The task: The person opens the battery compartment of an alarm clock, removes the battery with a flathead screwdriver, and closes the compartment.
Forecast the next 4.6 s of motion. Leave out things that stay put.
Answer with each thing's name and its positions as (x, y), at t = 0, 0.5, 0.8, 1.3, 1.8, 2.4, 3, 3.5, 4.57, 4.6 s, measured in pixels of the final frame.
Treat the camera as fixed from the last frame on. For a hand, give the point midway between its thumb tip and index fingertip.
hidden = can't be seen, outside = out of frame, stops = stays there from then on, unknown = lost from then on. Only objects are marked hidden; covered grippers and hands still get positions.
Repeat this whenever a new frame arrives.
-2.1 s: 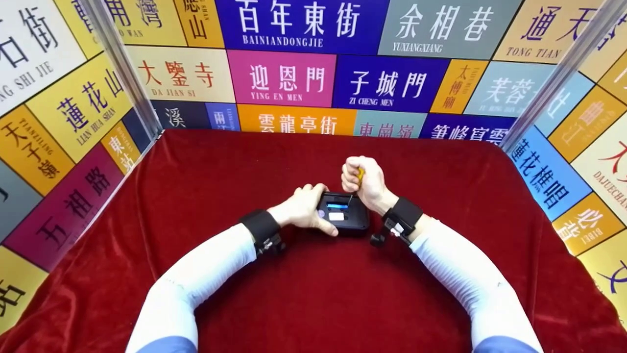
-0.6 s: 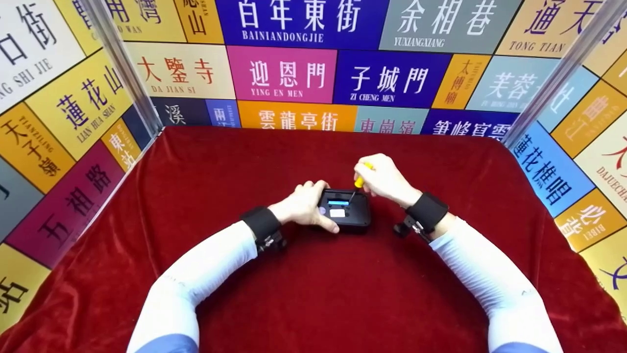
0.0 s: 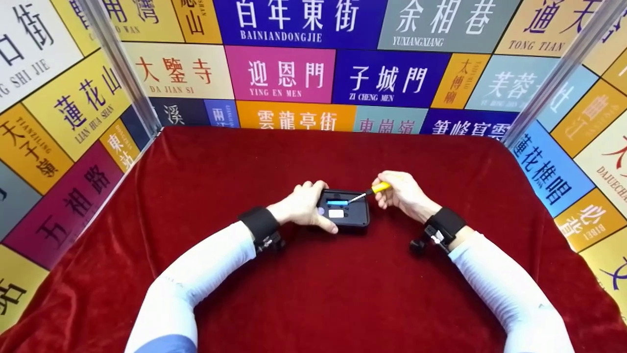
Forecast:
yellow-handled screwdriver: (372, 190) (374, 192) (374, 194) (372, 192) (366, 187) (355, 189) (354, 192) (362, 190) (367, 188) (368, 188)
right hand: (382, 176) (384, 180) (385, 181) (383, 177) (378, 160) (375, 161) (364, 165) (385, 161) stops

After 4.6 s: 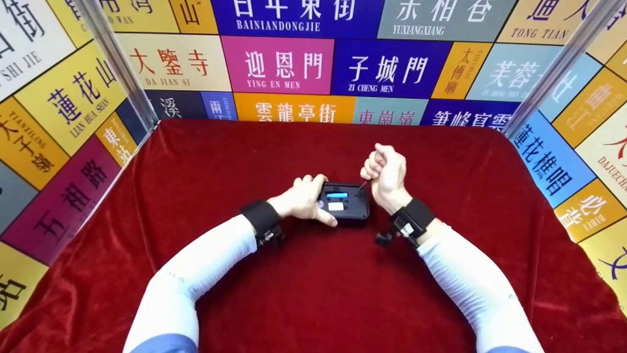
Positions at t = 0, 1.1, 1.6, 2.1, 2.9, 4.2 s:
yellow-handled screwdriver: (367, 180) (434, 159) (449, 165) (456, 174) (449, 187) (451, 186)
right hand: (388, 151) (432, 128) (461, 138) (468, 154) (464, 172) (393, 180)

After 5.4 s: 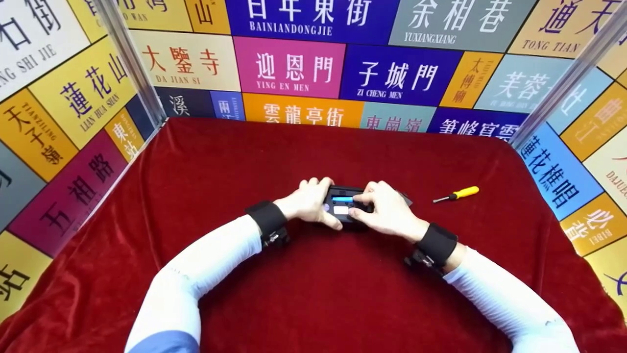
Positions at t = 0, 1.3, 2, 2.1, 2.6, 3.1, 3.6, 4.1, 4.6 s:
blue battery: (343, 199) (341, 197) (350, 196) (354, 195) (381, 185) (406, 180) (415, 181) (421, 183) (420, 184)
right hand: (358, 203) (353, 190) (362, 190) (365, 189) (393, 181) (418, 174) (426, 176) (432, 179) (432, 180)

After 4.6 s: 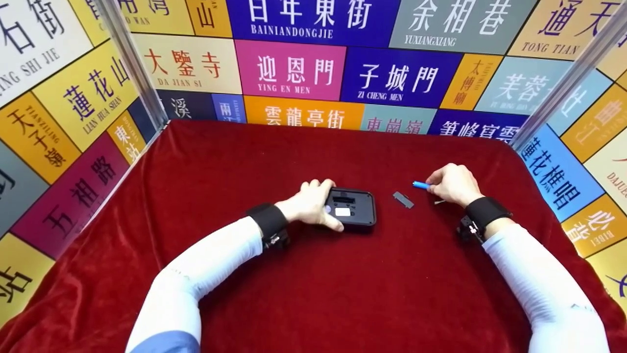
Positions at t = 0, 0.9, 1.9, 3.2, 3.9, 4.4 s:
black battery cover: (404, 200) (404, 200) (400, 199) (394, 192) (375, 187) (357, 187)
right hand: (433, 182) (407, 181) (406, 194) (402, 186) (383, 177) (365, 177)

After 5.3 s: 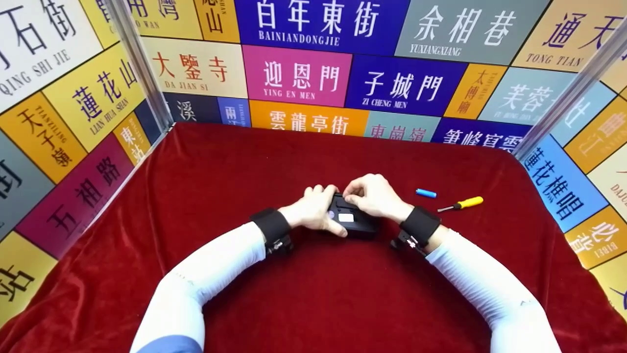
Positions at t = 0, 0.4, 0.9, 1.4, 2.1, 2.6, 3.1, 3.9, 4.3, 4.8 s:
black alarm clock: (352, 215) (352, 215) (351, 215) (351, 215) (350, 214) (349, 214) (348, 209) (341, 211) (344, 204) (348, 192)
left hand: (347, 210) (347, 210) (347, 211) (347, 211) (346, 209) (343, 209) (342, 208) (338, 204) (340, 192) (341, 171)
right hand: (351, 194) (351, 195) (352, 195) (352, 201) (351, 208) (355, 210) (361, 210) (363, 213) (365, 206) (369, 195)

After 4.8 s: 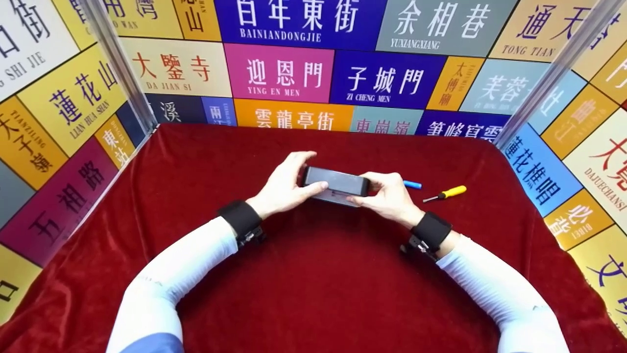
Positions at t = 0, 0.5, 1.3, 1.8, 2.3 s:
left hand: (327, 166) (329, 173) (329, 184) (327, 184) (324, 186)
right hand: (355, 188) (357, 182) (358, 183) (357, 173) (355, 184)

